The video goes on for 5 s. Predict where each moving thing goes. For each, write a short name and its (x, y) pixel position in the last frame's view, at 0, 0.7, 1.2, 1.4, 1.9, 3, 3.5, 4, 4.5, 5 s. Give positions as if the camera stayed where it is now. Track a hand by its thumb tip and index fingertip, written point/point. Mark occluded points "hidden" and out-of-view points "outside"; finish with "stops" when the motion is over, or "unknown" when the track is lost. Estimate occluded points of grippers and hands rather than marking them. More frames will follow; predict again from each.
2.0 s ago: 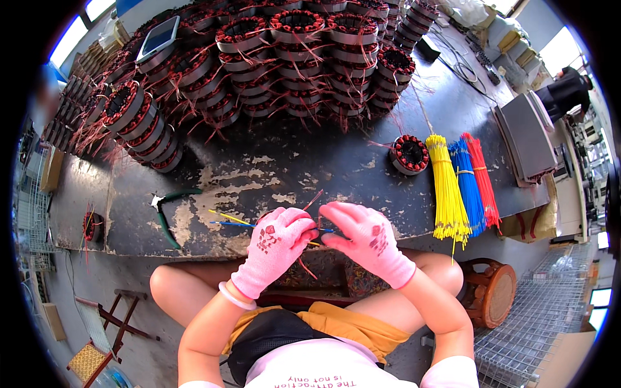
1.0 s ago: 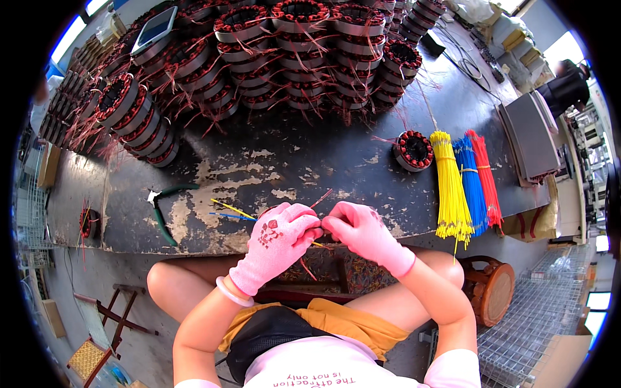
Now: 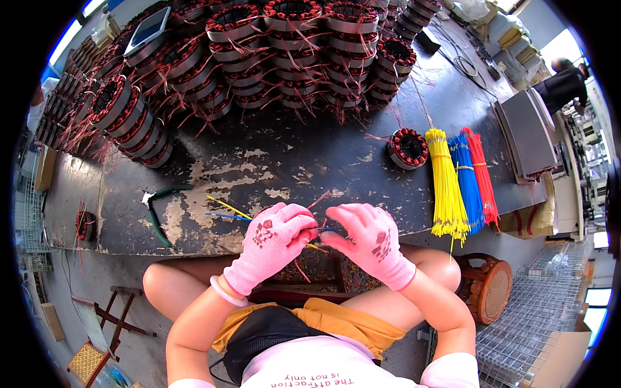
copper-wound motor stator: (288, 229) (292, 229) (288, 230) (289, 230) (287, 230) (277, 230) (279, 233) (271, 226) (270, 231) (271, 232)
blue lead wire: (247, 219) (249, 216) (245, 220) (245, 219) (245, 220) (231, 227) (253, 239) (263, 238) (292, 226) (287, 227)
left hand: (307, 233)/(309, 225) (308, 235)/(312, 227) (302, 235)/(306, 229) (303, 235)/(307, 228) (303, 235)/(307, 229) (295, 234)/(300, 220) (276, 219)/(285, 200) (289, 221)/(286, 201) (272, 220)/(275, 202) (267, 220)/(270, 200)
right hand: (329, 225)/(334, 213) (323, 230)/(323, 234) (324, 237)/(324, 221) (317, 234)/(316, 238) (324, 237)/(325, 226) (323, 238)/(310, 224) (321, 234)/(309, 223) (306, 206)/(308, 193) (493, 218)/(497, 218) (511, 241)/(510, 240)

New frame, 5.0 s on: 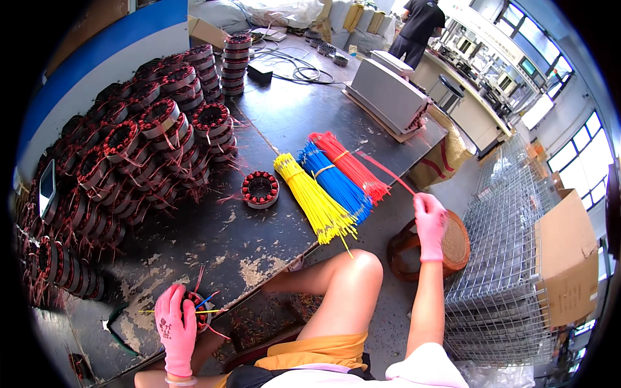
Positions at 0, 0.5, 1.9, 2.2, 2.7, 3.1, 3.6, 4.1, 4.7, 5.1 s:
copper-wound motor stator: (194, 312) (172, 310) (191, 309) (194, 308) (197, 308) (196, 307) (197, 307) (198, 306) (196, 306) (193, 309)
red lead wire: (386, 172) (194, 314) (173, 317) (177, 315) stops
blue lead wire: (203, 303) hidden (164, 321) (165, 320) (170, 318) stops
left hand: (186, 305)/(180, 289) (206, 321)/(202, 306) (205, 299)/(201, 291) (211, 300)/(205, 293) (214, 298)/(209, 293) (215, 299)/(210, 293) (215, 300)/(212, 294) (216, 299)/(212, 294) (215, 300)/(212, 294) (215, 305)/(213, 299)
right hand: (417, 198)/(417, 197) (218, 317)/(216, 305) (211, 285)/(206, 281) (211, 286)/(213, 283) (227, 295)/(214, 283) (223, 295)/(215, 287) (224, 292)/(222, 281) (223, 292)/(225, 290) (230, 293)/(227, 287) (241, 280)/(250, 284)

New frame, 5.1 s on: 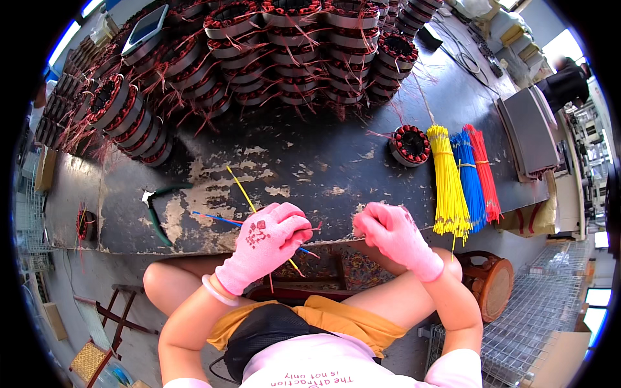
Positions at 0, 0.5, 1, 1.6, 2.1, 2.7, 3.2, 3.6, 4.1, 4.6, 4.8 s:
copper-wound motor stator: (280, 231) (281, 230) (281, 230) (281, 231) (275, 232) (282, 215) (286, 231) (266, 210) (257, 199) stops
green-handled wire cutters: (155, 204) (155, 204) (155, 204) (155, 204) (155, 204) (159, 204) (153, 188) (316, 181) (332, 232) (327, 222) (325, 216)
red lead wire: (257, 226) (255, 225) (254, 224) (253, 226) (247, 228) (304, 210) (296, 201) (290, 194) (269, 194) stops
blue lead wire: (240, 224) (239, 223) (239, 221) (238, 222) (254, 231) (308, 223) (297, 215) (288, 208) (263, 202) stops
left hand: (302, 234)/(306, 229) (303, 232)/(305, 226) (303, 234)/(305, 228) (304, 232)/(304, 222) (274, 274)/(293, 213) (292, 229)/(295, 202) (309, 233)/(301, 197) (280, 235)/(276, 184) (255, 228)/(269, 174) stops
right hand: (351, 224)/(353, 232) (314, 234)/(312, 238) (317, 229)/(315, 237) (322, 235)/(305, 215) (332, 228)/(304, 221) (174, 234)/(181, 174) (154, 185)/(160, 195) (327, 214)/(302, 206) (332, 245)/(319, 247) (328, 233)/(316, 239) (327, 226)/(319, 235)

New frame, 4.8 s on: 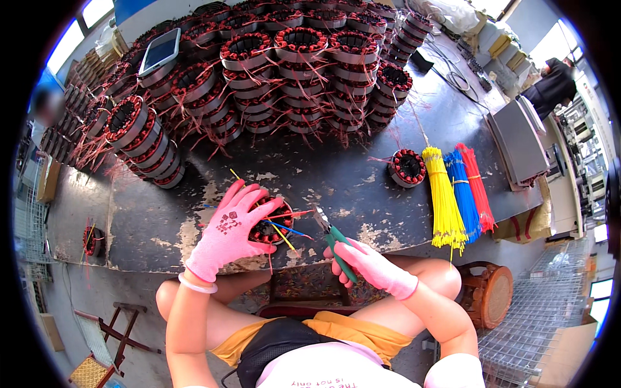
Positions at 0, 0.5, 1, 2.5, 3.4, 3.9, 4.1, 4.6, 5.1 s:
copper-wound motor stator: (271, 221) (271, 226) (272, 226) (258, 225) (109, 250) (87, 236) stops
green-handled wire cutters: (333, 236) (341, 248) (333, 238) (326, 239) (262, 239) (224, 252) (222, 252) (219, 257) (216, 260)
red lead wire: (281, 216) (275, 217) (275, 216) (249, 217) hidden hidden hidden hidden hidden
blue lead wire: (277, 224) (277, 225) (278, 225) (257, 224) hidden hidden hidden hidden hidden
left hand: (270, 249)/(280, 199) (271, 254)/(272, 202) (273, 251)/(268, 200) (276, 240)/(236, 204) (129, 264)/(95, 234) (96, 245)/(79, 222) (97, 246)/(81, 221) (104, 248)/(82, 220) (103, 247)/(79, 224)
right hand: (335, 245)/(326, 254) (342, 255)/(329, 263) (336, 248)/(327, 258) (327, 242)/(319, 257) (291, 258)/(289, 214) (258, 267)/(257, 224) (258, 269)/(256, 226) (259, 272)/(256, 229) (257, 273)/(252, 232)

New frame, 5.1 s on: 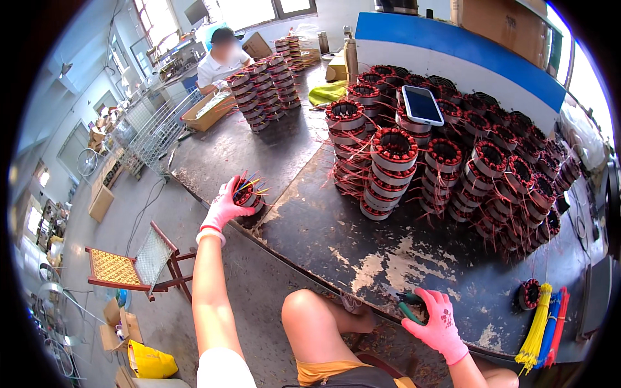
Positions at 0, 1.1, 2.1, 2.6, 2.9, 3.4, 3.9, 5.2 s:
copper-wound motor stator: (245, 194) (257, 198) stops
copper-wound motor stator: (528, 294) (528, 294) (527, 294) (449, 301) (441, 302) (439, 302) (441, 302) (462, 318)
green-handled wire cutters: (405, 301) hidden (381, 242) stops
left hand: (254, 212)/(237, 175) (346, 236)/(332, 198) (366, 273)/(365, 245) (439, 334)/(456, 310) (436, 328)/(451, 308) (435, 327)/(450, 309) (435, 326)/(453, 307) (451, 336)/(468, 321)
right hand: (404, 324)/(419, 291) (370, 254)/(396, 232) (516, 310)/(526, 298) (441, 319)/(444, 307) (488, 283)/(493, 264) (494, 308)/(518, 305) (487, 282)/(506, 268) (517, 377)/(513, 380)

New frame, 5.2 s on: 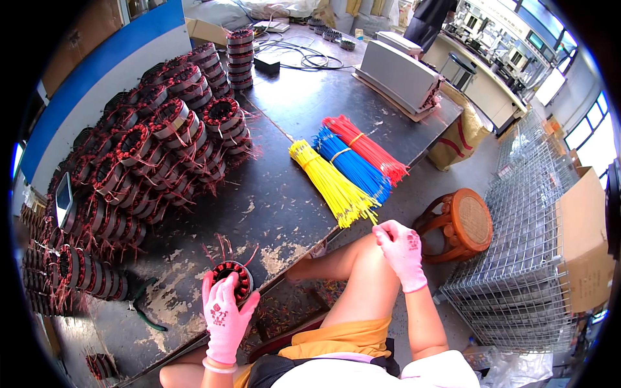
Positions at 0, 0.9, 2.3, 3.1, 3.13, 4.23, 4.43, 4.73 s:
copper-wound motor stator: (231, 281) (222, 298) stops
yellow lead wire: (370, 215) (213, 322) (199, 294) (203, 297) (203, 297) (198, 289) stops
left hand: (249, 295)/(236, 277) (234, 322)/(232, 306) (219, 284)/(213, 271) (217, 284)/(216, 270) (217, 284)/(216, 270) (215, 269)/(211, 261) (217, 271)/(213, 262) (216, 274)/(215, 264)
right hand: (374, 229)/(377, 232) (260, 319)/(252, 304) outside (258, 295)/(255, 287) (258, 294)/(256, 287) (243, 264)/(242, 263) (265, 242)/(264, 241) (258, 296)/(255, 289)

